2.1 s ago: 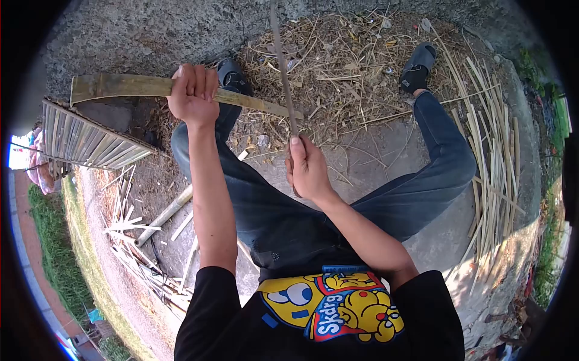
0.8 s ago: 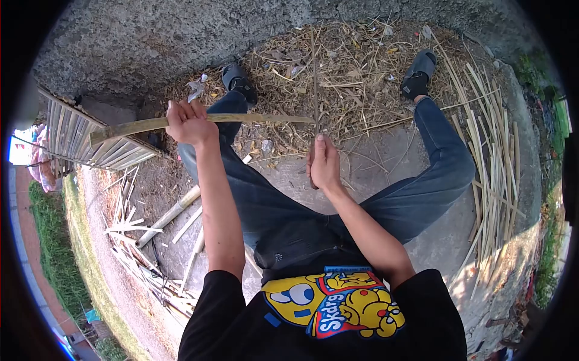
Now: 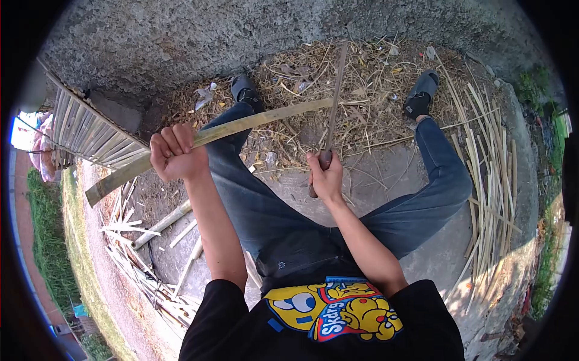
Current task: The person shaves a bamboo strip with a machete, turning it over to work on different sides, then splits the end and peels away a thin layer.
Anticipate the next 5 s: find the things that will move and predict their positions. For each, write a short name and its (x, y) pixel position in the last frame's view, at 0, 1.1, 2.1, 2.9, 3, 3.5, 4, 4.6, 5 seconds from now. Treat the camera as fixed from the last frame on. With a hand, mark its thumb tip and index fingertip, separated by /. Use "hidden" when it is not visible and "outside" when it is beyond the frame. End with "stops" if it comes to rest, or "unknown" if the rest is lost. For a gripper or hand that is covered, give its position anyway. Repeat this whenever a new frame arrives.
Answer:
long flat bamboo strip: (210, 135) (272, 96) (246, 124) (262, 141) (261, 142) (253, 150) (248, 175) (257, 163) (254, 147)
machete with wooden handle: (334, 113) (385, 12) (265, 20) (234, 132) (232, 149) (227, 157) (301, 36) (226, 158) (225, 138)
left hand: (150, 140)/(167, 154) (269, 224)/(282, 198) (235, 121)/(256, 109) (245, 165)/(245, 185) (247, 166)/(247, 186) (245, 166)/(246, 186) (241, 192)/(239, 213) (248, 184)/(249, 203) (246, 171)/(248, 190)
right hand: (309, 151)/(317, 158) (310, 49)/(330, 44) (286, 84)/(301, 70) (271, 160)/(291, 147) (270, 167)/(292, 155) (265, 157)/(289, 142) (313, 68)/(332, 81) (266, 174)/(285, 158) (264, 153)/(296, 141)

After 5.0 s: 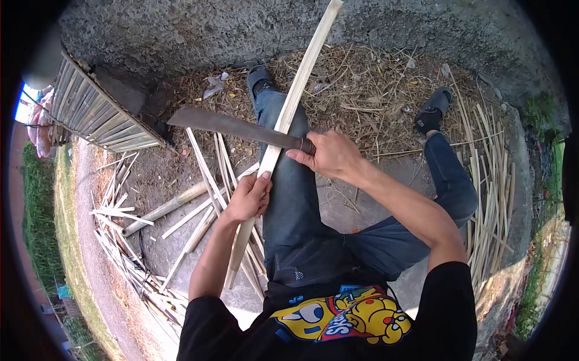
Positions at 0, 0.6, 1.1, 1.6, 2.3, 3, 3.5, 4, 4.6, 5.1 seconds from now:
long flat bamboo strip: (277, 144) (270, 150) (259, 175) (275, 154) (271, 167) (267, 173) (266, 174) (272, 170) (270, 175) (251, 175)
machete with wooden handle: (248, 131) (266, 94) (440, 43) (287, 105) (318, 44) (276, 121) (403, 67) (258, 131) (300, 80) (432, 58)
left hand: (266, 170)/(265, 190) (262, 176)/(260, 197) (234, 221)/(229, 242) (256, 187)/(250, 209) (251, 198)/(245, 220) (243, 206)/(233, 227) (233, 214)/(225, 233) (258, 192)/(249, 211) (254, 200)/(243, 220) (215, 240)/(210, 257)
right hand: (291, 153)/(321, 144) (300, 123)/(329, 123) (430, 55)/(421, 74) (321, 145)/(337, 148) (339, 85)/(352, 95) (333, 116)/(351, 114) (411, 81)/(402, 100) (304, 156)/(325, 153) (325, 107)/(342, 111) (431, 69)/(425, 86)

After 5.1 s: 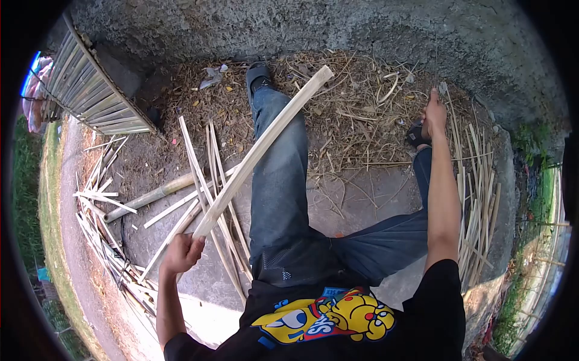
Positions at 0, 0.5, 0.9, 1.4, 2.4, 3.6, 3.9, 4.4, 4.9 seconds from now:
long flat bamboo strip: (244, 171) (255, 168) (237, 179) (255, 162) (271, 62) (259, 78) (262, 77) (255, 79) (248, 83)
machete with wooden handle: (434, 77) (327, 88) (425, 90) (388, 79) (337, 137) (309, 158) (335, 109) (326, 110) (323, 129)
left hand: (203, 235)/(196, 252) (216, 211)/(205, 230) (195, 234)/(186, 252) (201, 199)/(179, 216) (257, 56)/(277, 74) (283, 79)/(271, 89) (282, 76)/(273, 88) (277, 78)/(268, 89) (272, 82)/(263, 94)
right hand: (432, 87)/(424, 102) (354, 121)/(362, 133) (420, 92)/(417, 112) (359, 102)/(365, 111) (328, 149)/(328, 158) (312, 169)/(309, 184) (329, 133)/(317, 145) (323, 134)/(312, 151) (325, 148)/(316, 165)

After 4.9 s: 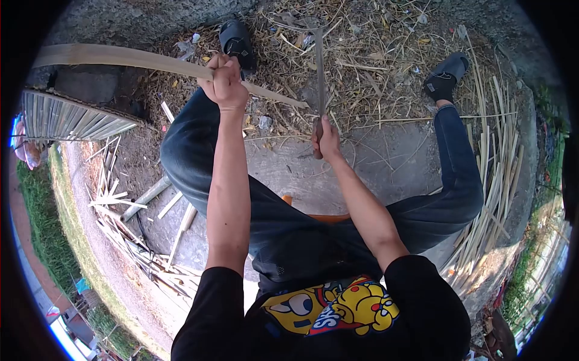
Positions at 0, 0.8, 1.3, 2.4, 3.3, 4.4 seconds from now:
long flat bamboo strip: (197, 71) (210, 64) (207, 76) (188, 69) (190, 90) (192, 84)
machete with wooden handle: (320, 90) (315, 100) (322, 88) (325, 96) (321, 123) (312, 136)
left hand: (229, 59)/(223, 77) (236, 52)/(233, 67) (227, 65)/(225, 80) (211, 58)/(207, 74) (215, 77)/(210, 90) (212, 74)/(209, 87)
right hand: (325, 115)/(317, 135) (321, 123)/(316, 139) (324, 120)/(316, 138) (333, 112)/(321, 131) (330, 132)/(326, 152) (323, 152)/(328, 169)

